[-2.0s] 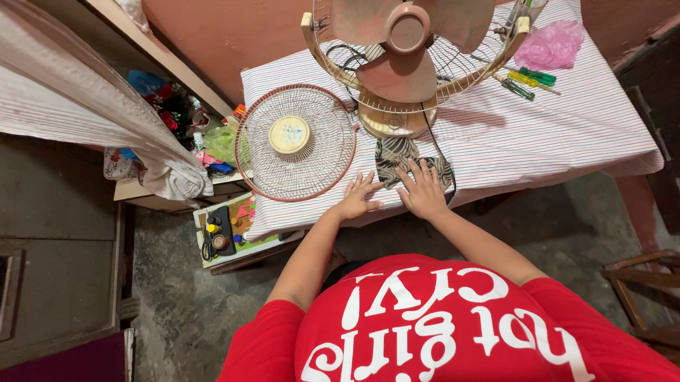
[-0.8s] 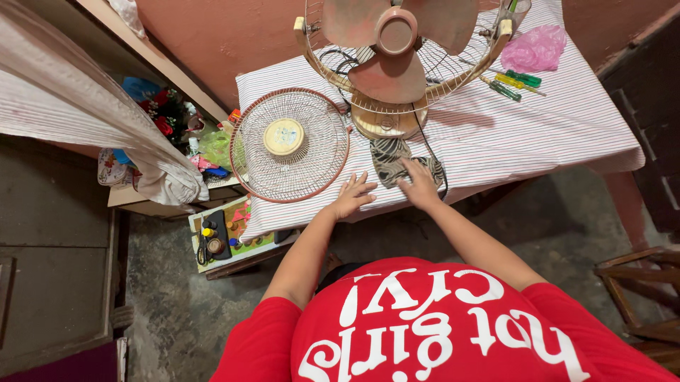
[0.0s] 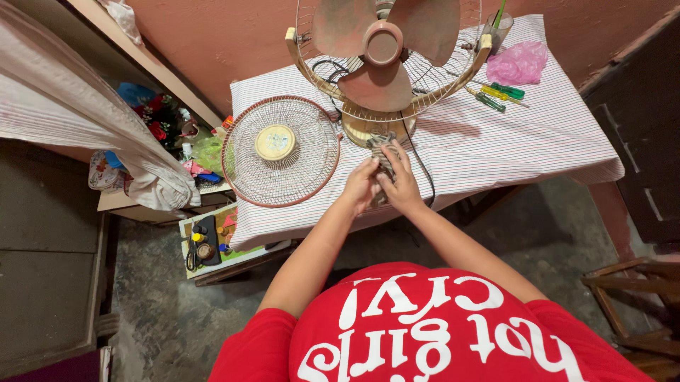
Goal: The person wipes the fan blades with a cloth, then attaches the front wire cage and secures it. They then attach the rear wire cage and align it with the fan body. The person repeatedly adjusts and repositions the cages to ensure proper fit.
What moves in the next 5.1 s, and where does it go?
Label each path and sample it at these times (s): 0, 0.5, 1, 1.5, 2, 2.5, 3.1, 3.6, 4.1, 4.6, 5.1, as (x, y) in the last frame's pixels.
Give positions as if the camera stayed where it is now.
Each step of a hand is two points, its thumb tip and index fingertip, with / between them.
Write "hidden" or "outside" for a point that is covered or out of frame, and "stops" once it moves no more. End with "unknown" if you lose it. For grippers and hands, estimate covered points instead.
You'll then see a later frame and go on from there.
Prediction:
zebra-striped cloth: (385, 161) (416, 98) (388, 121) (361, 87) (398, 84) (432, 72) (427, 96) (439, 93) (423, 94) (420, 82) (417, 113)
pink three-blade fan propeller: (381, 45) (381, 45) (393, 47) stops
left hand: (376, 160)/(383, 156) (341, 131)/(346, 122) (347, 89)/(343, 76) (350, 90)/(351, 94) (351, 93)/(349, 96) (353, 92)/(349, 99) (351, 89)/(349, 94) (353, 90)/(353, 91) (365, 90)/(360, 90) (366, 89)/(361, 86) (365, 92)/(360, 93)
right hand: (382, 178)/(385, 151) (418, 115)/(422, 90) (400, 138)/(396, 118) (372, 111)/(369, 100) (384, 92)/(385, 97) (412, 92)/(413, 81) (407, 99)/(407, 94) (456, 86)/(462, 73) (404, 98)/(400, 83) (413, 91)/(408, 73) (435, 93)/(434, 66)

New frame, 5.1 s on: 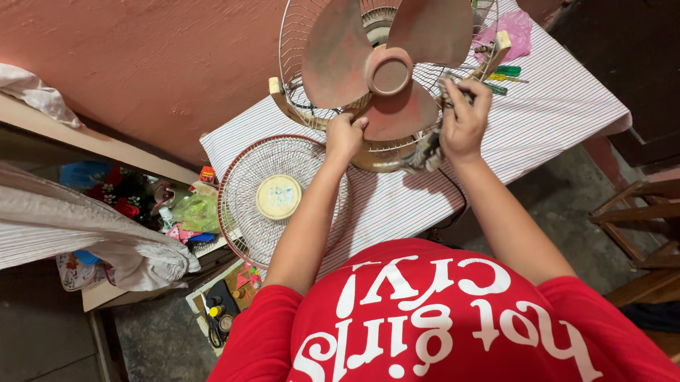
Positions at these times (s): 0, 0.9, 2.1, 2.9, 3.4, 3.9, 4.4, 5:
zebra-striped cloth: (438, 134) (433, 141) (374, 33) (334, 128) (365, 72) (333, 60) (339, 61) (348, 64)
left hand: (366, 118)/(359, 119) (366, 117)/(359, 121) (321, 102)/(318, 86) (321, 100)/(321, 86) (318, 101)/(313, 85) (318, 102)/(317, 87) (316, 103)/(311, 90) (315, 105)/(313, 92)
right hand: (448, 107)/(444, 81) (437, 139)/(443, 138) (350, 29)/(339, 6) (339, 117)/(334, 112) (321, 42)/(308, 29) (336, 30)/(324, 12) (349, 34)/(332, 7) (350, 29)/outside

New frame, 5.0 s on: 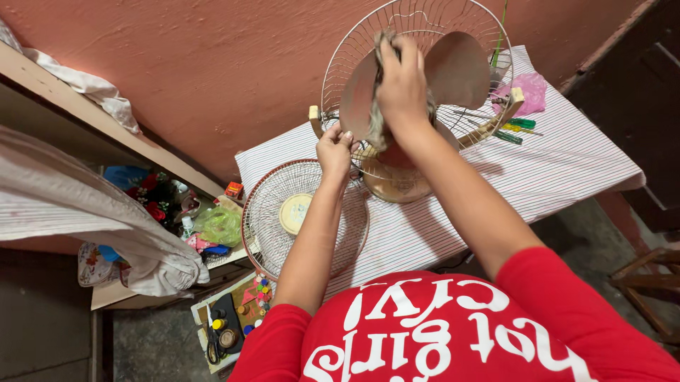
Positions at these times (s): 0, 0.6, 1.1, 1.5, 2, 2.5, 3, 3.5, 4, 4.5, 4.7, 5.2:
zebra-striped cloth: (385, 101) (431, 152) (464, 81) (451, 116) (450, 109) (456, 107) (453, 121) (462, 99) (483, 129) (479, 51) (413, 50) (478, 25)
pink three-blade fan propeller: (415, 104) (418, 104) (415, 109) (412, 104) (414, 104) (408, 101) (408, 99) (415, 103) (425, 97) (429, 108) stops
left hand: (349, 134)/(348, 122) (349, 125)/(337, 107) (412, 68)/(408, 51) (418, 62)/(423, 54) (421, 63)/(423, 54) (418, 68)/(431, 54) (421, 68)/(430, 57) (421, 63)/(425, 56) (436, 66)/(444, 55) (366, 101)/(336, 92) (353, 102)/(329, 90) (350, 105)/(332, 88)
right hand: (390, 72)/(383, 43) (463, 146)/(445, 133) (482, 62)/(476, 47) (455, 123)/(449, 116) (449, 118)/(438, 105) (458, 112)/(448, 102) (452, 117)/(450, 107) (471, 89)/(462, 75) (484, 144)/(476, 140) (500, 45)/(487, 27) (391, 72)/(378, 58) outside

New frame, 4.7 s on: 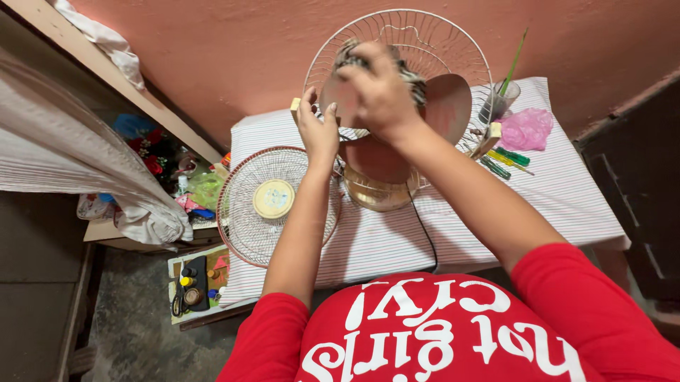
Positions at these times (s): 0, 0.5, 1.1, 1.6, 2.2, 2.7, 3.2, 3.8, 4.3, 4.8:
zebra-striped cloth: (388, 70) (462, 57) (492, 79) (483, 84) (322, 149) (425, 222) (495, 196) (474, 213) stops
pink plastic rim ring: (278, 207) (278, 207) (278, 207) (278, 207) (278, 207) (278, 207) (278, 207) (278, 207) (276, 208) (263, 199)
left hand: (332, 106)/(310, 88) (326, 109)/(310, 88) (339, 107)/(308, 82) (310, 132)/(298, 117) (329, 152)/(325, 141) (337, 161)/(328, 150) (375, 196)/(366, 188) (284, 232)/(274, 229) (224, 235)/(233, 248) (200, 210)/(214, 221)
right hand: (365, 86)/(353, 70) (540, 31)/(534, 25) (509, 100)/(503, 91) (551, 60)/(549, 57) (348, 181)/(343, 163) (459, 228)/(460, 225) (511, 207)/(511, 193) (401, 246)/(394, 234) (348, 233)/(339, 216) (340, 226)/(333, 211)

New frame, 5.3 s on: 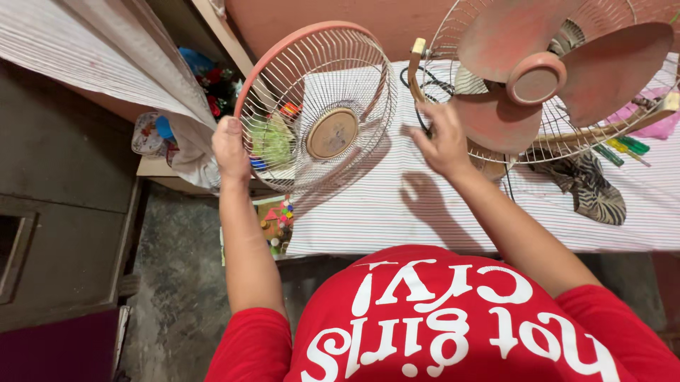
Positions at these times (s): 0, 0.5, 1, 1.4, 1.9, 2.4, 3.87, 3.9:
front wire cage with cream center cap: (324, 119) (336, 147) (338, 148) (342, 145) (344, 148) (349, 152) (393, 110) (408, 110)
pink plastic rim ring: (316, 106) (333, 126) (336, 132) (340, 126) (342, 125) (349, 114) (369, 170) (369, 170)
left hand: (232, 120)/(242, 132) (243, 121)/(249, 133) (259, 119)/(259, 117) (261, 118)/(260, 117) (249, 126)/(258, 133) (309, 145)/(276, 109) (271, 100)/(273, 102) (284, 96)/(286, 98)
right hand: (414, 131)/(420, 107) (399, 108)/(394, 72) (415, 90)/(401, 88) (419, 87)/(409, 87) (416, 80)/(408, 89) (428, 80)/(420, 88) (516, 138)/(537, 109) (528, 137)/(553, 102)

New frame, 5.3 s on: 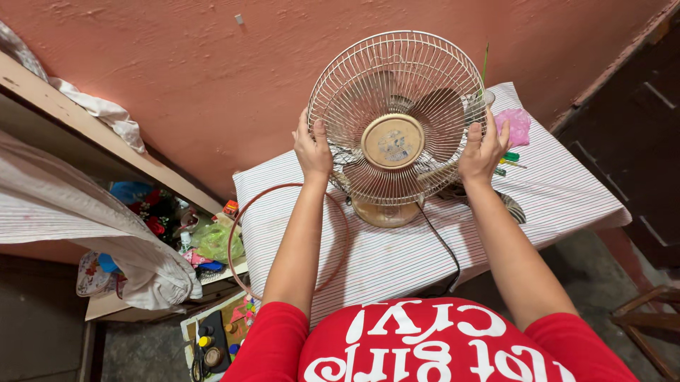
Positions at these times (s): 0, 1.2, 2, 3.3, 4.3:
left hand: (319, 120)/(308, 108) (325, 120)/(312, 112) (321, 114)/(311, 106) (333, 118)/(315, 104) (335, 114)/(317, 99)
right hand: (473, 125)/(485, 107) (474, 129)/(490, 120) (462, 139)/(474, 115) (467, 118)/(490, 90) (470, 117)/(493, 93)

